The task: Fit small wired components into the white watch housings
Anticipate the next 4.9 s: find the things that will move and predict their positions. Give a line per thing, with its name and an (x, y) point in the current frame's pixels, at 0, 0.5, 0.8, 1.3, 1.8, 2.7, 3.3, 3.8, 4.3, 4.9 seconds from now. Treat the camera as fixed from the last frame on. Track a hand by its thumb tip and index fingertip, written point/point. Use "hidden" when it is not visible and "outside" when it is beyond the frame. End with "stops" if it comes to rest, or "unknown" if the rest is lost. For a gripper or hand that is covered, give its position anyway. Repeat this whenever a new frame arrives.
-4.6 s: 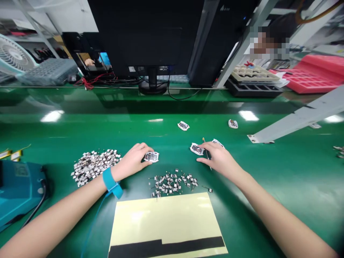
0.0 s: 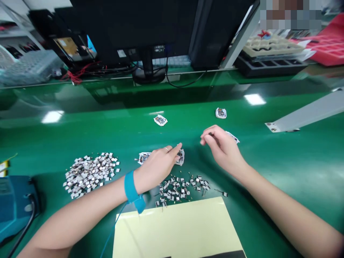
white watch housing: (178, 156) (179, 158) (182, 156) (184, 156) (181, 156) (138, 149) (271, 130) (280, 140) stops
white watch housing: (160, 120) (160, 120) (160, 120) (160, 120) (160, 120) (160, 120) (142, 123) (167, 146) (183, 152) (185, 154)
left hand: (177, 156)/(182, 146) (180, 165)/(190, 142) (184, 165)/(187, 133) (187, 168)/(185, 129) (190, 170)/(182, 130) (143, 159)/(132, 135) (132, 128)/(144, 119) (171, 149)/(173, 137) (193, 171)/(201, 174) (188, 160)/(192, 158)
right hand: (202, 139)/(198, 144) (185, 159)/(184, 159) (189, 153)/(186, 153) (192, 149)/(181, 151) (185, 151)/(183, 153) (150, 159)/(145, 147) (260, 134)/(268, 134) (240, 144)/(238, 140) (207, 160)/(197, 156) (195, 160)/(189, 155)

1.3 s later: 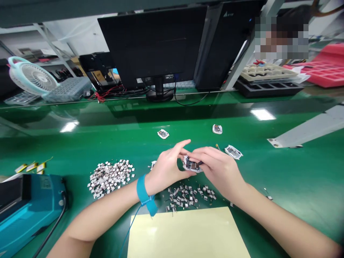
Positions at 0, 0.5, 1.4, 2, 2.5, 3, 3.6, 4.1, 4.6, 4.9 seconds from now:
white watch housing: (192, 164) (190, 163) (153, 156) (271, 146) (284, 156) stops
white watch housing: (163, 133) (163, 133) (163, 133) (154, 135) (177, 156) (193, 163) (195, 163) (190, 166) (192, 168) (193, 168)
left hand: (195, 173)/(193, 141) (197, 173)/(191, 142) (158, 165)/(150, 144) (146, 139)/(156, 132) (180, 158)/(182, 148) (200, 178)/(207, 182) (195, 168)/(199, 167) (196, 184)/(197, 186) (191, 169)/(192, 171) (194, 169)/(193, 170)
right hand: (199, 157)/(190, 158) (193, 158)/(191, 160) (165, 165)/(160, 155) (261, 148)/(269, 149) (242, 157)/(241, 153) (213, 170)/(203, 166) (202, 169)/(196, 165) (191, 166)/(191, 169) (198, 168)/(194, 156) (196, 175)/(192, 159)

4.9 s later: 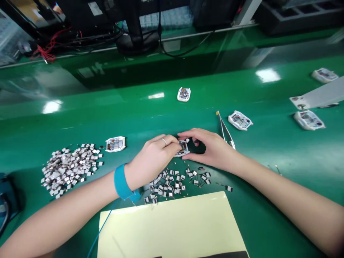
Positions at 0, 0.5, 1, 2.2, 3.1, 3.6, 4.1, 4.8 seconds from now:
white watch housing: (181, 148) (184, 147) (185, 148) (185, 147) (183, 148) (180, 148) (181, 148) (162, 144)
left hand: (180, 151)/(181, 150) (180, 153)/(182, 150) (180, 152)/(182, 151) (182, 153)/(182, 151) (182, 154)/(180, 152) (177, 154)/(180, 151) (176, 153)/(180, 151) (162, 149)/(175, 120)
right hand: (184, 157)/(178, 137) (184, 157)/(180, 139) (185, 156)/(181, 142) (186, 156)/(181, 142) (202, 141)/(190, 132) (188, 151)/(187, 150) (186, 150)/(188, 152) (168, 147)/(170, 144)

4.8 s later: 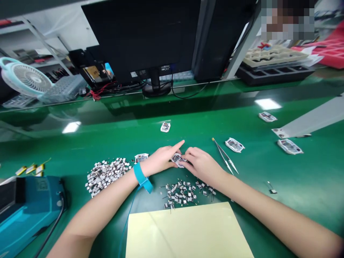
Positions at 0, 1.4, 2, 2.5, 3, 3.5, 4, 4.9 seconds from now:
white watch housing: (178, 160) (191, 163) (190, 168) (159, 170) (156, 167) stops
white watch housing: (166, 127) (166, 127) (166, 127) (152, 129) (164, 130) (197, 158) (200, 160) (200, 161)
left hand: (177, 164)/(187, 143) (195, 174)/(189, 141) (195, 179)/(189, 149) (160, 176)/(158, 154) (192, 183)/(189, 181) (184, 166)/(191, 164) (198, 163)/(200, 164) (201, 162)/(203, 162)
right hand: (183, 162)/(184, 160) (192, 156)/(191, 159) (191, 161)/(193, 165) (164, 132)/(151, 129) (170, 133)/(168, 129) (204, 161)/(198, 156) (210, 154)/(207, 157) (206, 165)/(204, 157)

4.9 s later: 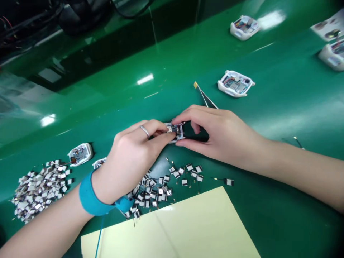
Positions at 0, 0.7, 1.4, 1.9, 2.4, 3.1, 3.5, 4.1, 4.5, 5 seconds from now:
white watch housing: (175, 132) (174, 138) (175, 137) (175, 137) (170, 136) (164, 139) (168, 138) (154, 143) (160, 141) (167, 171)
left hand: (168, 140)/(174, 137) (172, 139)/(175, 139) (171, 141)/(175, 139) (172, 140)/(175, 139) (169, 141)/(174, 139) (169, 144)/(168, 143) (170, 143)/(170, 141) (149, 143)/(171, 99) (167, 151)/(171, 92) (180, 178)/(173, 86)
right hand: (179, 141)/(175, 127) (181, 141)/(177, 129) (181, 141)/(176, 129) (181, 141)/(178, 128) (193, 130)/(183, 112) (176, 138)/(181, 138) (177, 136)/(185, 138) (187, 120)/(183, 125) (178, 138)/(175, 140) (171, 156)/(158, 151)

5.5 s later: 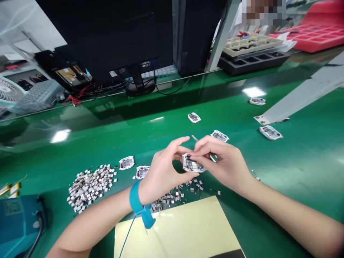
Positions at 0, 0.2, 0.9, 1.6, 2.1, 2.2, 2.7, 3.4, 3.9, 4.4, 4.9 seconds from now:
white watch housing: (192, 163) (189, 162) (180, 161) (155, 156) stops
white watch housing: (194, 118) (194, 118) (194, 118) (196, 148) (192, 155) (193, 156) (195, 154) (197, 155) stops
left hand: (197, 173)/(191, 139) (197, 171)/(190, 140) (183, 167)/(177, 142) (187, 181)/(184, 181) (185, 161)/(192, 158) (189, 160)/(195, 159) (192, 156)/(196, 157) (197, 160)/(195, 163) (198, 160)/(196, 161) stops
right hand: (194, 154)/(194, 159) (194, 157)/(192, 159) (186, 148)/(178, 153) (193, 152)/(192, 144) (197, 155)/(194, 157) (197, 155)/(195, 156) (195, 163)/(194, 152) (198, 161)/(193, 153) stops

